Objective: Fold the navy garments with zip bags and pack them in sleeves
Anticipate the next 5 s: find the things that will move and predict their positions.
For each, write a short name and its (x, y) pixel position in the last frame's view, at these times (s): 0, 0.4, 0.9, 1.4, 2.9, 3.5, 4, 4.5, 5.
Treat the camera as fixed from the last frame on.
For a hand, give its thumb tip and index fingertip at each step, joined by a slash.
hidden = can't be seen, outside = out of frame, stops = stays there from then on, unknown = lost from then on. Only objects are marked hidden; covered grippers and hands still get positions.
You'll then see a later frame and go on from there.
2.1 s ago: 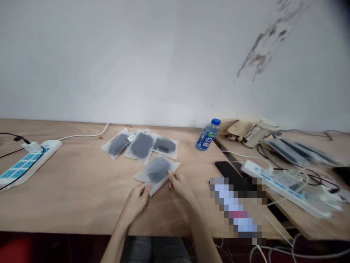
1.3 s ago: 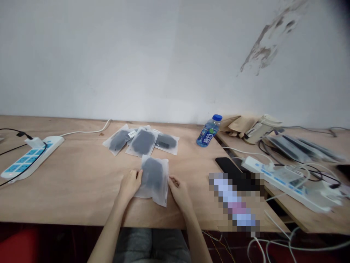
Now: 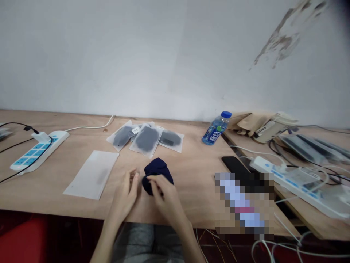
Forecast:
navy garment: (158, 174) (156, 176) (154, 174) (151, 190) (157, 169) (161, 192) (157, 191) (162, 195) (162, 195)
frosted zip bag: (147, 140) (147, 140) (147, 140) (147, 140) (147, 140) (147, 140) (147, 140) (147, 139) (153, 154)
navy garment: (147, 139) (147, 139) (147, 139) (147, 139) (147, 139) (147, 139) (147, 139) (148, 139) (153, 152)
left hand: (136, 175)/(136, 169) (153, 187)/(147, 171) (144, 175)/(143, 174) (134, 168)/(138, 166) (132, 153)/(134, 153) (139, 182)/(140, 169) (134, 163)/(133, 160) (139, 138)/(136, 136) (138, 152)/(143, 150)
right hand: (156, 182)/(150, 178) (170, 189)/(163, 176) (167, 180)/(166, 178) (181, 167)/(184, 163) (189, 156)/(188, 155) (191, 184)/(187, 176) (184, 182)/(183, 172) (185, 182)/(184, 172) (187, 181)/(186, 172)

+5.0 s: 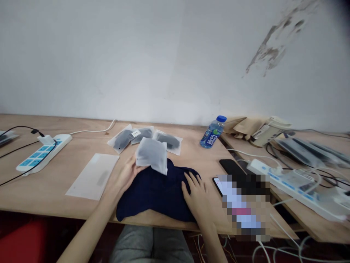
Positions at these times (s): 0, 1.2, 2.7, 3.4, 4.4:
frosted zip bag: (151, 155) (148, 182) (146, 181) (99, 174) (92, 175)
navy garment: (151, 153) (149, 182) (148, 180) (167, 186) (157, 189)
left hand: (138, 153)/(143, 152) (155, 202)/(154, 215) (132, 166)/(133, 169) (98, 170)/(95, 168) (134, 190)/(133, 175)
right hand: (185, 182)/(185, 174) (160, 192)/(160, 198) (159, 180)/(163, 189) (176, 185)/(179, 186) (177, 197)/(169, 191)

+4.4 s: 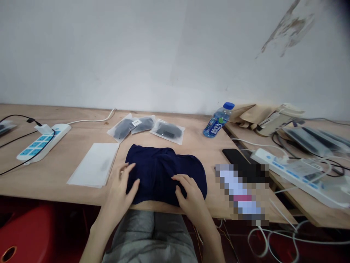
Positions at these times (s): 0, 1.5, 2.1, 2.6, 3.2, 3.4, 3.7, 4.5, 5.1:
navy garment: (159, 178) (137, 175) hidden (163, 179) (163, 177) (162, 178) (158, 177) (158, 181) (159, 177)
left hand: (135, 179)/(134, 164) (98, 183)/(104, 170) (93, 156)/(98, 155) (129, 150)/(131, 142) (133, 151)/(137, 151) (130, 150)/(134, 153) (132, 168)/(132, 155) (120, 174)/(126, 172) (124, 162)/(123, 164)
right hand: (179, 185)/(171, 179) (183, 177)/(177, 171) (228, 162)/(225, 157) (201, 153)/(200, 151) (149, 180)/(149, 176) (155, 176)/(153, 178) (170, 178)/(167, 175) (181, 185)/(178, 185) (181, 181)/(177, 175)

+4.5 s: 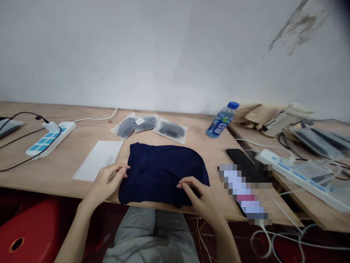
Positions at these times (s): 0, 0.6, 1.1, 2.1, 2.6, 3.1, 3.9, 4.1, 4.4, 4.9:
frosted zip bag with label: (171, 130) (171, 130) (171, 130) (171, 130) (171, 123) (154, 166) (153, 169) (155, 168) (159, 164) (159, 164)
black garment: (172, 130) (172, 130) (172, 130) (172, 130) (172, 123) (154, 166) (154, 169) (156, 167) (159, 163) (160, 163)
left hand: (123, 170)/(129, 169) (127, 160)/(126, 162) (145, 174)/(145, 160) (144, 173)/(145, 160) (142, 171)/(144, 161) (161, 185)/(162, 192) (160, 183)/(158, 195) (141, 166)/(140, 175) (131, 160)/(132, 167) (139, 164)/(130, 156)
right hand: (184, 183)/(180, 183) (184, 180)/(180, 173) (185, 178)/(180, 172) (180, 141)/(184, 143) (183, 121)/(185, 129) (176, 172)/(175, 175) (165, 188)/(167, 199) (179, 179)/(179, 189) (188, 168)/(187, 175) (190, 169)/(188, 173)

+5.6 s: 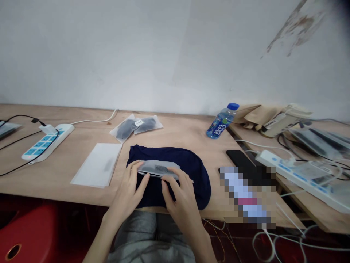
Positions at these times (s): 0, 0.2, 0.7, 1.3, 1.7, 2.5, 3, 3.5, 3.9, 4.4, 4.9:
frosted zip bag with label: (160, 170) (159, 170) (156, 173) (153, 176) (153, 188) (146, 183) (100, 163) stops
black garment: (160, 170) (159, 171) (157, 175) (158, 181) (158, 186) (152, 182) (173, 168) (177, 166) (176, 166) (172, 162) (164, 152)
left hand: (146, 175)/(145, 161) (146, 175)/(143, 161) (146, 180)/(144, 162) (126, 161)/(129, 160) (130, 156)/(138, 166) (137, 167)/(135, 172) (82, 162)/(80, 161) (150, 176)/(152, 176) (166, 180)/(161, 176) (155, 164)/(157, 161) (142, 140)/(146, 135)
right hand: (166, 183)/(162, 180) (167, 184)/(162, 180) (168, 176)/(162, 169) (172, 173)/(162, 171) (177, 178)/(163, 176) (170, 174)/(158, 174) (185, 166)/(177, 160) (176, 181)/(170, 171) (177, 174)/(173, 170) (187, 176)/(185, 166) (190, 160)/(186, 153)

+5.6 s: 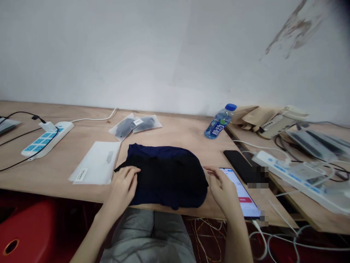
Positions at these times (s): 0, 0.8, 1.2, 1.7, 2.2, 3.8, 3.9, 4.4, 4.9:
black garment: (163, 174) (163, 176) (164, 179) (164, 179) (159, 177) (167, 187) (163, 176) (161, 173) (162, 163)
left hand: (134, 176)/(140, 170) (121, 167)/(127, 167) (144, 168)/(154, 161) (144, 170)/(147, 170) (139, 189)/(140, 190) (125, 142)/(125, 141) (132, 134)/(131, 134) (148, 180)/(145, 159) (144, 155)/(143, 148)
right hand: (210, 174)/(203, 167) (205, 194)/(202, 195) (207, 208)/(205, 211) (202, 201)/(198, 200) (175, 179)/(169, 177) (221, 152)/(222, 147) (208, 143)/(207, 142) (176, 174)/(175, 164) (178, 164)/(178, 155)

